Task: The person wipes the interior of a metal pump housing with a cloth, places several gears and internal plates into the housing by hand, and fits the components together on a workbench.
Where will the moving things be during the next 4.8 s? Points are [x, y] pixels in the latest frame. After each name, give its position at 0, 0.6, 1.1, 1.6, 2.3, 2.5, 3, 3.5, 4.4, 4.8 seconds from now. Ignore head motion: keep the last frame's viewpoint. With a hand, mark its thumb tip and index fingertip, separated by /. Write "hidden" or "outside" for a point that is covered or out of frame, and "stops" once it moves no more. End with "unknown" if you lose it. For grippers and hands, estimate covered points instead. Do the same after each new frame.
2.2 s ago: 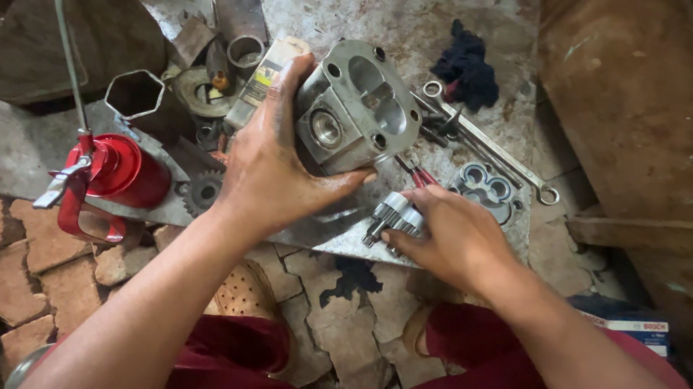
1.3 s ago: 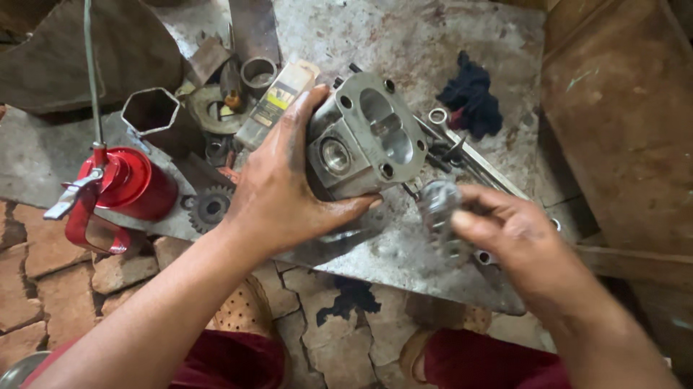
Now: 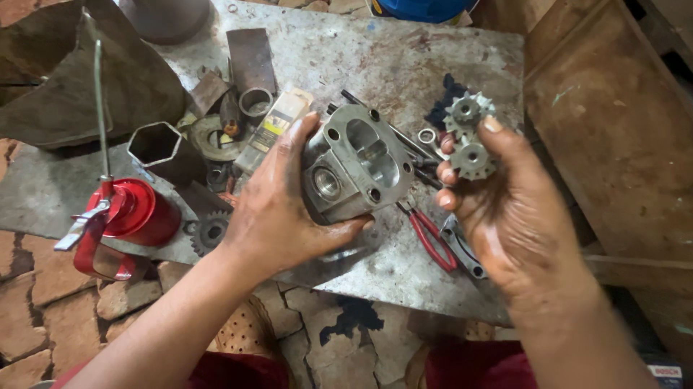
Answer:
metal pump housing: [355, 164] [344, 158] [343, 151] [344, 155] [348, 158] [347, 160] [345, 159] [351, 161] [338, 164] [342, 164]
pair of shafted gears in bushing block: [469, 135] [487, 193] [435, 237] [417, 255] [403, 267] stops
figure-eight bushing block: [475, 218] [475, 218] [475, 218] [475, 218] [475, 218] [475, 218] [469, 217] [421, 144] [365, 137] [362, 135]
left hand: [361, 223]/[306, 111] [349, 221]/[301, 106] [349, 216]/[294, 101] [351, 218]/[297, 106] [354, 213]/[306, 113] [351, 217]/[306, 109] [355, 217]/[296, 98] [353, 219]/[307, 95] [352, 224]/[308, 101] [355, 225]/[312, 104]
right hand: [485, 124]/[474, 129] [495, 180]/[486, 181] [439, 239]/[436, 228] [407, 264]/[416, 242] [396, 283]/[410, 242] [393, 283]/[406, 243] [460, 231]/[470, 196] [424, 164]/[424, 121] [363, 155]/[373, 139] [368, 157]/[373, 135]

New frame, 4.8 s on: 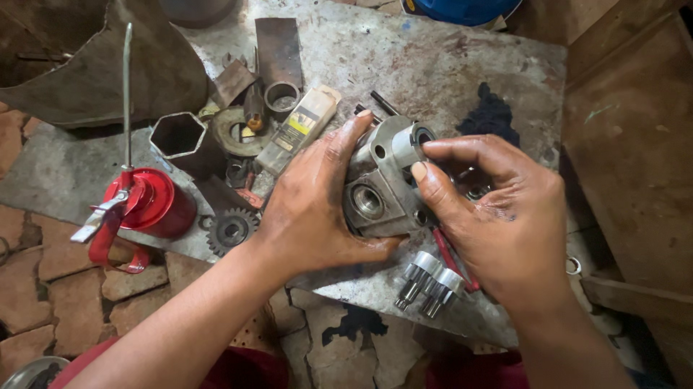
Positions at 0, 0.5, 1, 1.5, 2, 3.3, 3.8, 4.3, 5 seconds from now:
pair of shafted gears in bushing block: [430, 284] [430, 284] [430, 284] [430, 284] [430, 284] [425, 284] [419, 287] [477, 287] [514, 213]
figure-eight bushing block: [420, 155] [417, 157] [428, 165] [411, 171] hidden hidden hidden [418, 152] [401, 143]
left hand: [392, 241]/[362, 114] [393, 241]/[360, 113] [392, 232]/[352, 109] [391, 235]/[350, 111] [392, 241]/[351, 113] [384, 238]/[337, 113] [387, 240]/[342, 115] [400, 225]/[358, 111] [397, 215]/[350, 119]
right hand: [418, 174]/[425, 151] [424, 171]/[417, 151] [484, 175]/[419, 150] [442, 13]/outside [438, 159]/[425, 146] [424, 305]/[427, 247] [422, 305]/[432, 254] [493, 303]/[482, 264] [532, 194]/[481, 184]

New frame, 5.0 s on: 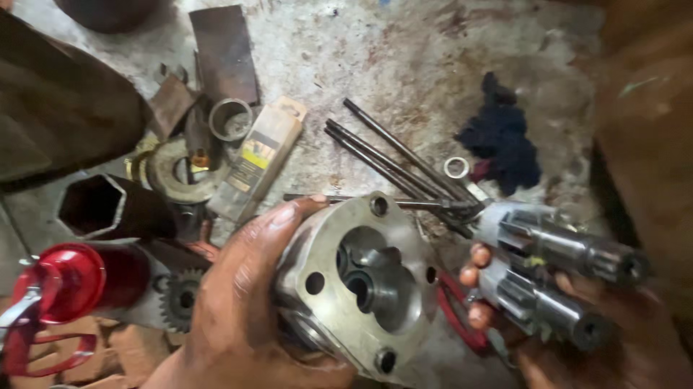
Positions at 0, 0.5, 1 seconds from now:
pair of shafted gears in bushing block: [541, 276] [556, 273] [599, 303]
left hand: [374, 320]/[284, 214] [370, 341]/[300, 217] [364, 345]/[284, 225]
right hand: [571, 268]/[496, 228] [582, 277]/[552, 222] [537, 314]/[678, 276]

